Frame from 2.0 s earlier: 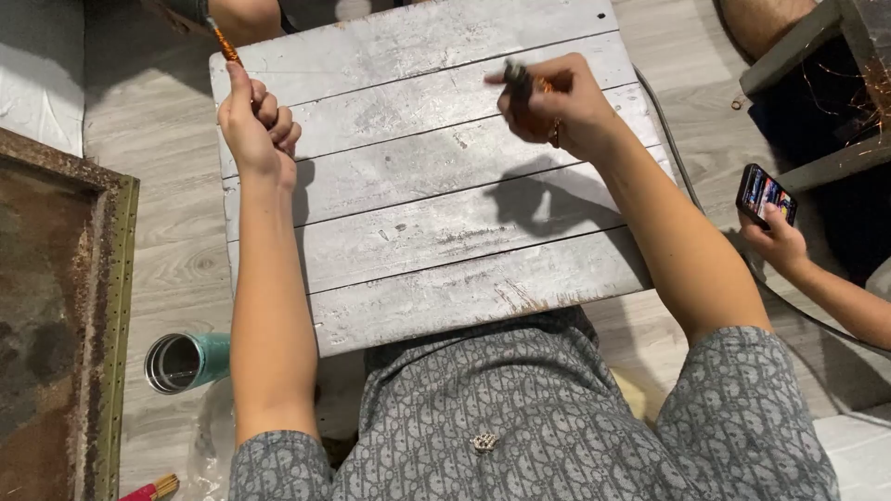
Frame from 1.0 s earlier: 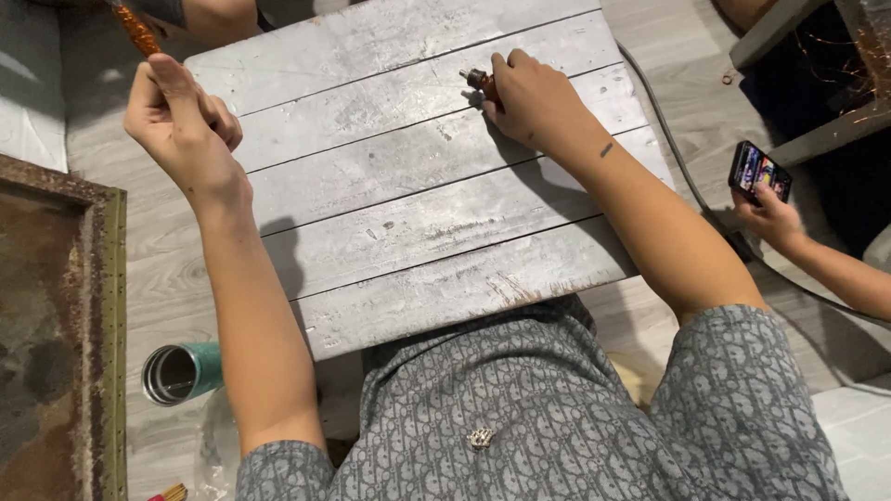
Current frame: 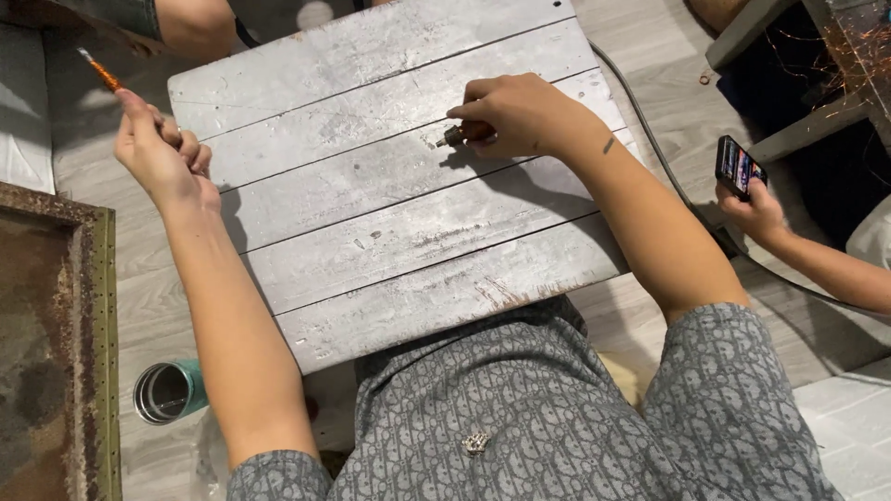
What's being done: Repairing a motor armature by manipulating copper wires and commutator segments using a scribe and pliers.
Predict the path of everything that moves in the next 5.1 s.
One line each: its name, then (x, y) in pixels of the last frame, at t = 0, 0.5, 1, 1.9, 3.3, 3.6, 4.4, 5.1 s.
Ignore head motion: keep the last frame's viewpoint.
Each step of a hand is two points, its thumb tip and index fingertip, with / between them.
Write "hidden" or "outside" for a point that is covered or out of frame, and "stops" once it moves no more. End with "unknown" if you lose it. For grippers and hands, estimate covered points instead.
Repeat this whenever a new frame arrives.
thin metal rod wound with copper wire: (118, 88) (52, 67) (79, 85) (332, 118) (360, 130) (406, 188) (373, 147) (387, 173)
motor armature with copper windings: (479, 132) (469, 106) (490, 128) (484, 101) stops
left hand: (113, 97)/(153, 127) (50, 83)/(104, 108) (70, 95)/(146, 136) (338, 119)/(349, 170) (350, 132)/(368, 162) (394, 192)/(400, 216) (354, 152)/(369, 182) (385, 190)/(383, 192)
right hand: (476, 142)/(453, 118) (463, 99)/(455, 68) (491, 144)/(477, 101) (383, 137)/(368, 138) (391, 139)/(380, 143) (409, 145)/(408, 150) (409, 172)/(405, 170) (413, 153)/(406, 155)

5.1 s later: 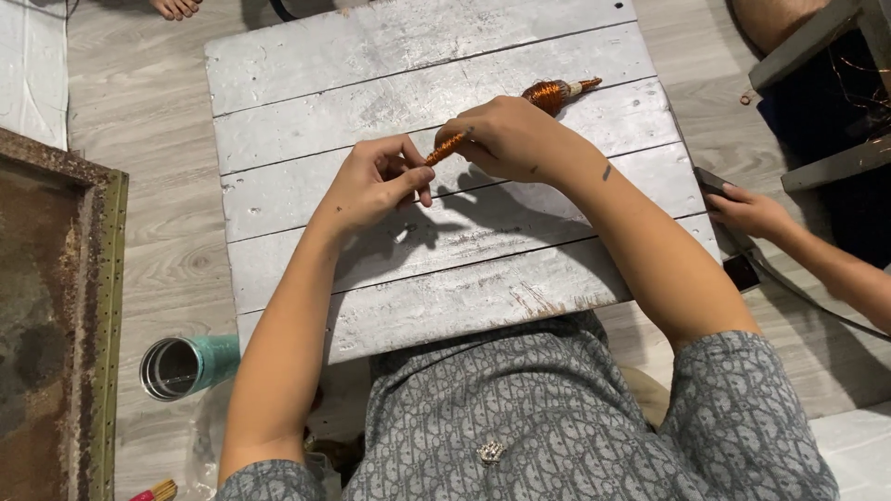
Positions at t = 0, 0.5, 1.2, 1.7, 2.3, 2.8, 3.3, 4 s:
thin metal rod wound with copper wire: (433, 159) (447, 193) (421, 152) (416, 137) (431, 173) (421, 162) (421, 137) (424, 127)
left hand: (429, 175)/(426, 178) (434, 201)/(440, 214) (406, 156)/(417, 177) (413, 159)/(411, 158) (420, 172)/(417, 199) (417, 165)/(415, 175) (413, 148)/(416, 145) (433, 135)/(430, 151)
right hand: (458, 141)/(450, 142) (451, 159)/(452, 150) (443, 160)/(446, 160) (443, 147)/(433, 150) (447, 137)/(437, 142) (444, 150)/(440, 149) (443, 148)/(444, 148) (445, 140)/(442, 139)

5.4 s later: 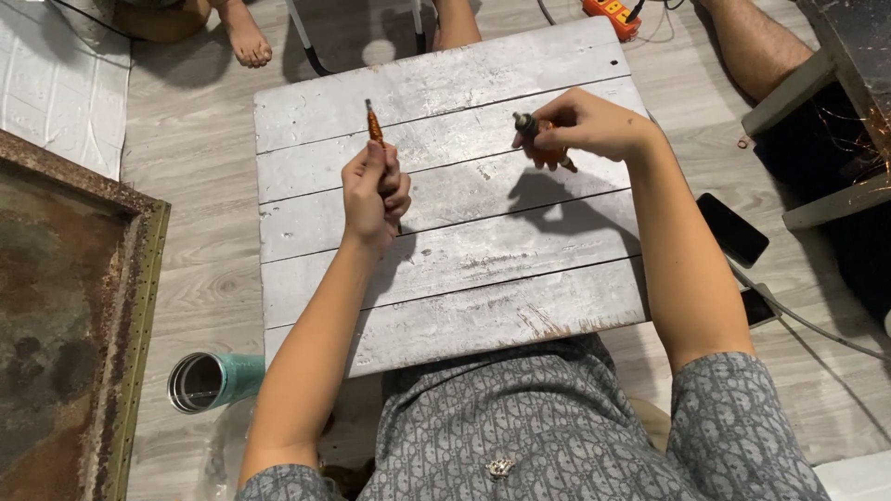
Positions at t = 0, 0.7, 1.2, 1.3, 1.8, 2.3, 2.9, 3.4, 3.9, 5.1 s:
thin metal rod wound with copper wire: (377, 142) (352, 131) (340, 120) (350, 126) (358, 152) (280, 115) (261, 111) (282, 114) (286, 119) (255, 118)
motor armature with copper windings: (546, 143) (547, 136) (512, 195) (516, 186) (533, 136) (543, 163) (524, 144) (542, 101) (551, 101) (519, 154)
left hand: (367, 139)/(390, 166) (342, 127)/(365, 155) (337, 119)/(359, 149) (349, 124)/(370, 155) (358, 150)/(377, 172) (270, 117)/(301, 139) (252, 114)/(287, 135) (277, 117)/(306, 137) (274, 118)/(299, 135) (242, 117)/(267, 132)
right hand: (540, 141)/(526, 151) (528, 179)/(508, 147) (522, 220)/(519, 205) (528, 200)/(524, 188) (529, 158)/(523, 142) (538, 203)/(524, 192) (527, 164)/(525, 153) (534, 117)/(540, 113) (526, 123)/(521, 121) (502, 153)/(494, 141)

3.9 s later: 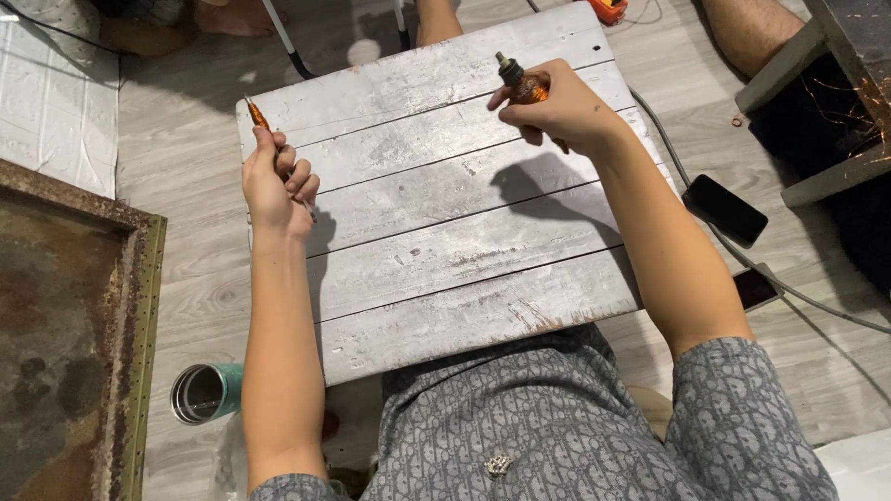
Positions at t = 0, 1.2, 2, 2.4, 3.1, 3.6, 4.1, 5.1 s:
thin metal rod wound with copper wire: (263, 128) (233, 129) (262, 136) (317, 131) (406, 164) (410, 182) (440, 213) (412, 174)
motor armature with copper windings: (528, 93) (498, 149) (509, 148) (530, 154) (536, 144) stops
left hand: (251, 128)/(278, 143) (220, 129)/(247, 142) (239, 140)/(284, 155) (309, 130)/(337, 166) (407, 163)/(409, 192) (413, 192)/(411, 210) (433, 218)/(436, 236) (404, 188)/(407, 186)
right hand: (505, 117)/(499, 115) (483, 149)/(473, 138) (524, 157)/(498, 125) (541, 160)/(508, 127) (429, 187)/(414, 180) (427, 188)/(411, 197) (449, 200)/(440, 203) (428, 178)/(424, 182)

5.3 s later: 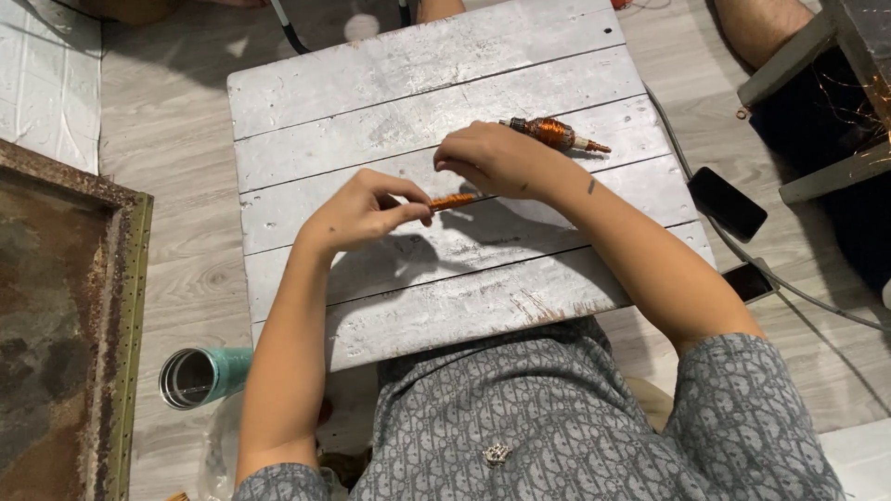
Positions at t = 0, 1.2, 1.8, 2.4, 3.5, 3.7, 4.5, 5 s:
thin metal rod wound with copper wire: (436, 205) (411, 157) (439, 213) (427, 167) (426, 158) (423, 156) (420, 160) (415, 154)
motor armature with copper windings: (550, 134) (550, 134) (550, 134) (550, 134) (550, 134) (502, 149) (496, 150) (505, 143)
left hand: (419, 204)/(432, 208) (395, 164)/(413, 169) (428, 209)/(447, 224) (418, 169)/(421, 199) (435, 161)/(435, 166) (432, 158)/(431, 166) (426, 163)/(424, 173) (420, 158)/(419, 174)
right hand: (447, 158)/(440, 164) (447, 174)/(431, 169) (456, 160)/(452, 165) (460, 153)/(452, 158) (492, 145)/(466, 138) (507, 195)/(487, 135) (470, 185)/(458, 139) (509, 168)/(510, 147)

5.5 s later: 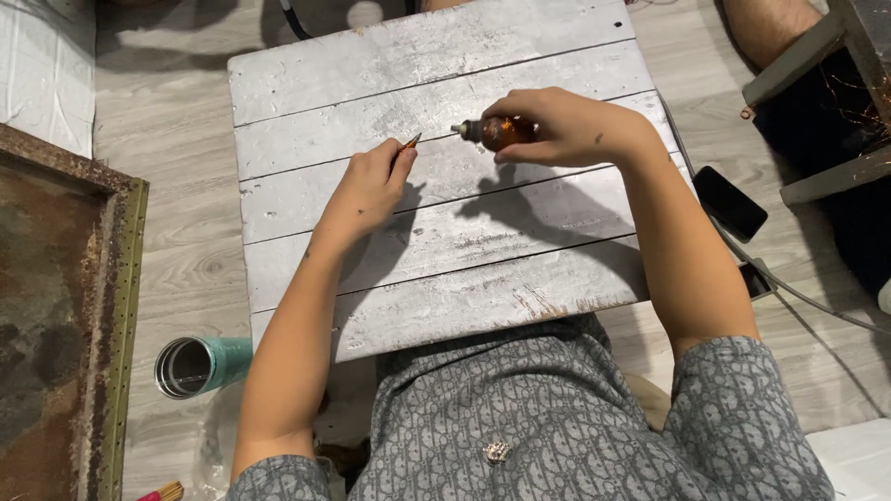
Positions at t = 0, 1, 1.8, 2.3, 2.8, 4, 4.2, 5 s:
thin metal rod wound with copper wire: (406, 147) (343, 112) (308, 106) (318, 100) (325, 105) (399, 142) (429, 200) (410, 165)
motor armature with copper windings: (505, 132) (496, 171) (527, 107) (503, 149) (509, 118) (541, 126) stops
left hand: (411, 153)/(405, 173) (347, 105)/(356, 125) (298, 94)/(325, 118) (313, 92)/(338, 124) (320, 99)/(347, 128) (400, 136)/(405, 173) (421, 203)/(434, 225) (409, 164)/(419, 185)
right hand: (502, 165)/(489, 129) (492, 190)/(494, 171) (546, 97)/(501, 115) (488, 169)/(516, 164) (497, 134)/(520, 122) (437, 155)/(435, 172) (441, 162)/(432, 172) (452, 161)/(438, 163)

